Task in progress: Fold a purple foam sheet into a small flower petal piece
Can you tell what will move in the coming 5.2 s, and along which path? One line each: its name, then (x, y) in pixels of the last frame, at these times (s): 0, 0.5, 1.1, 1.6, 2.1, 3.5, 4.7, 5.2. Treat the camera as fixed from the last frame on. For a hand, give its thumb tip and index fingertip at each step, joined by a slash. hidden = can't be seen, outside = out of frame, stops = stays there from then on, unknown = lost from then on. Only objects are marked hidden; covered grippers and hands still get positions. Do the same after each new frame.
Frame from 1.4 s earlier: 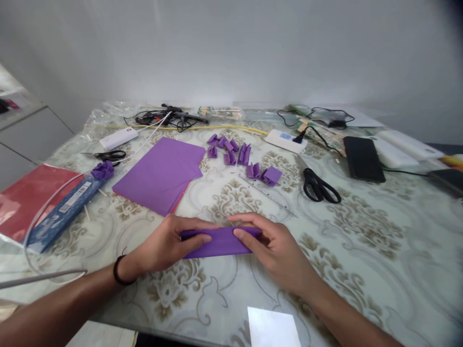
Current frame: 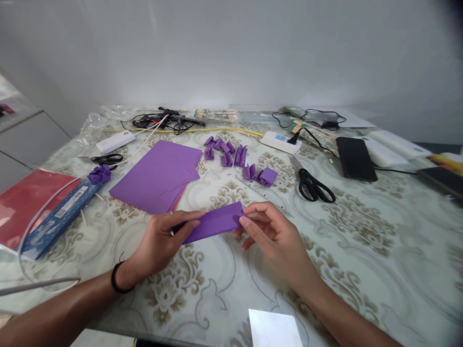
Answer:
folded purple sheet: (210, 224) (210, 222) (216, 232) (217, 232) (215, 230) (216, 233) (215, 232) (214, 230)
left hand: (197, 221)/(206, 214) (195, 221)/(205, 214) (201, 232)/(213, 223) (202, 231)/(212, 223) (198, 227)/(210, 220) (204, 232)/(213, 223) (203, 231)/(213, 222) (201, 228)/(211, 219)
right hand: (240, 216)/(244, 216) (239, 216)/(239, 226) (241, 217)/(248, 229) (242, 218)/(253, 230) (238, 218)/(249, 229) (239, 220)/(251, 227) (238, 218)/(240, 226) (239, 219)/(239, 206)

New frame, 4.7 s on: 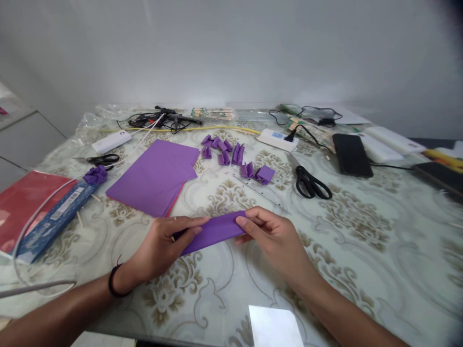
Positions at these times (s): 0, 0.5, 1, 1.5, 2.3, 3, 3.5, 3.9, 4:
folded purple sheet: (212, 231) (211, 229) (207, 222) (212, 226) (212, 230) (212, 229) (212, 233) (213, 240) (213, 240)
left hand: (200, 230)/(210, 221) (199, 227)/(209, 218) (194, 221)/(205, 213) (196, 227)/(212, 220) (197, 230)/(210, 219) (198, 229)/(209, 220) (200, 234)/(211, 224) (206, 237)/(215, 223) (206, 237)/(215, 224)
right hand: (234, 216)/(237, 224) (236, 217)/(236, 205) (236, 213)/(241, 220) (234, 215)/(235, 228) (235, 217)/(245, 228) (235, 217)/(238, 224) (240, 212)/(246, 228) stops

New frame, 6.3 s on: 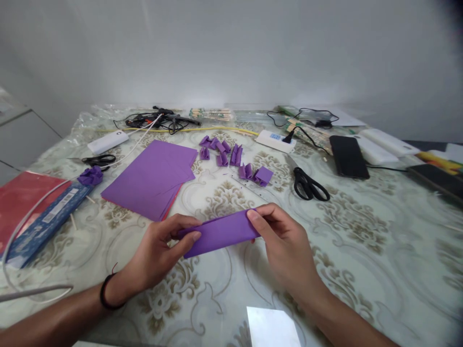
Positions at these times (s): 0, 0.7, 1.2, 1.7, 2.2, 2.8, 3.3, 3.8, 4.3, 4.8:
folded purple sheet: (220, 233) (219, 236) (220, 235) (217, 240) (213, 248) (209, 256) (207, 245) (207, 246) (208, 250) (207, 252)
left hand: (197, 234)/(201, 227) (198, 233)/(195, 237) (198, 232)/(198, 231) (202, 238)/(210, 227) (206, 244)/(216, 232) (209, 254)/(222, 232) (205, 242)/(215, 222) (204, 241)/(216, 223) (206, 244)/(219, 226) (205, 244)/(218, 228)
right hand: (248, 211)/(250, 223) (246, 212)/(250, 224) (246, 213)/(250, 223) (239, 216)/(245, 228) (235, 221)/(240, 235) (230, 227)/(236, 241) (232, 223)/(238, 230) (229, 224)/(239, 236) stops

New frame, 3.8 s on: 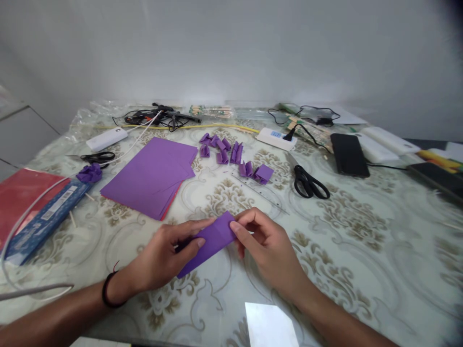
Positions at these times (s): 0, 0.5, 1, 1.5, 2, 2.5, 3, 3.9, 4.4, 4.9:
folded purple sheet: (207, 244) (208, 247) (207, 249) (209, 252) (210, 251) (219, 235) (222, 231) (224, 226) (216, 238) (214, 245)
left hand: (204, 238)/(216, 221) (206, 241)/(219, 224) (205, 242)/(218, 226) (207, 245)/(221, 230) (208, 246)/(223, 228) (201, 234)/(211, 222) (199, 232)/(206, 220) (205, 225)/(201, 236) (203, 236)/(206, 221) (205, 243)/(216, 235)
right hand: (230, 221)/(239, 234) (232, 220)/(243, 235) (232, 222)/(242, 234) (222, 228)/(224, 237) (224, 226)/(226, 237) (237, 216)/(238, 226) (241, 213)/(242, 223) (245, 212)/(245, 222) (233, 220)/(233, 228) (229, 223)/(229, 231)

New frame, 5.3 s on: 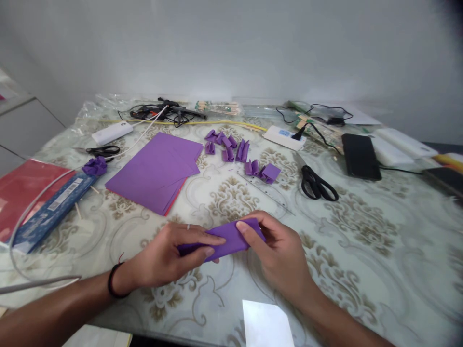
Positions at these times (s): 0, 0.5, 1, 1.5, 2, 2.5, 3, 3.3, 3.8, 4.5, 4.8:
folded purple sheet: (221, 241) (233, 228) (233, 227) (228, 228) (226, 231) (227, 232) (228, 233) (220, 242) (218, 245) (217, 243) (217, 242)
left hand: (214, 250)/(228, 244) (210, 240)/(223, 230) (209, 239)/(222, 229) (206, 234)/(211, 208) (208, 227)/(207, 234) (209, 231)/(216, 217) (208, 232)/(218, 219) (210, 236)/(222, 225) (214, 249)/(231, 226) (214, 249)/(235, 228) (212, 247)/(233, 229)
right hand: (237, 221)/(236, 229) (253, 211)/(251, 219) (255, 211)/(253, 219) (251, 212)/(249, 219) (246, 215)/(245, 221) (247, 214)/(245, 221) (247, 213)/(246, 221) (236, 221)/(236, 228) (232, 224)/(230, 231) (239, 218)/(238, 230) (241, 216)/(240, 228)

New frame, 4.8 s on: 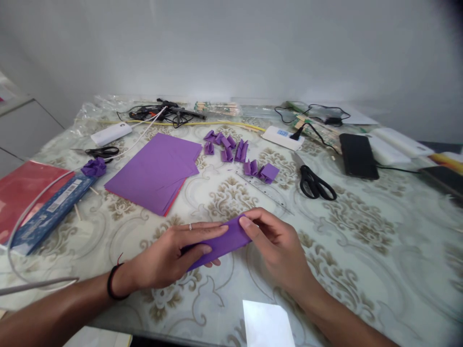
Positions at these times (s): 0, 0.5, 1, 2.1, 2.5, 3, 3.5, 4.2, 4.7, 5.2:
folded purple sheet: (216, 242) (212, 232) (212, 232) (216, 235) (217, 236) (218, 236) (220, 232) (221, 228) (219, 224) (218, 221)
left hand: (212, 247)/(232, 229) (208, 238)/(225, 217) (208, 238)/(224, 215) (208, 244)/(226, 219) (207, 246)/(226, 219) (208, 247)/(226, 214) (206, 246)/(221, 211) (205, 245)/(221, 209) (206, 244)/(216, 202) (207, 241)/(213, 198)
right hand: (240, 216)/(239, 228) (238, 214)/(243, 237) (237, 215)/(243, 240) (220, 233)/(228, 253) (216, 240)/(225, 259) (213, 241)/(225, 259) (217, 238)/(223, 256) (217, 234)/(231, 254) (218, 236)/(237, 253) (216, 241)/(235, 259)

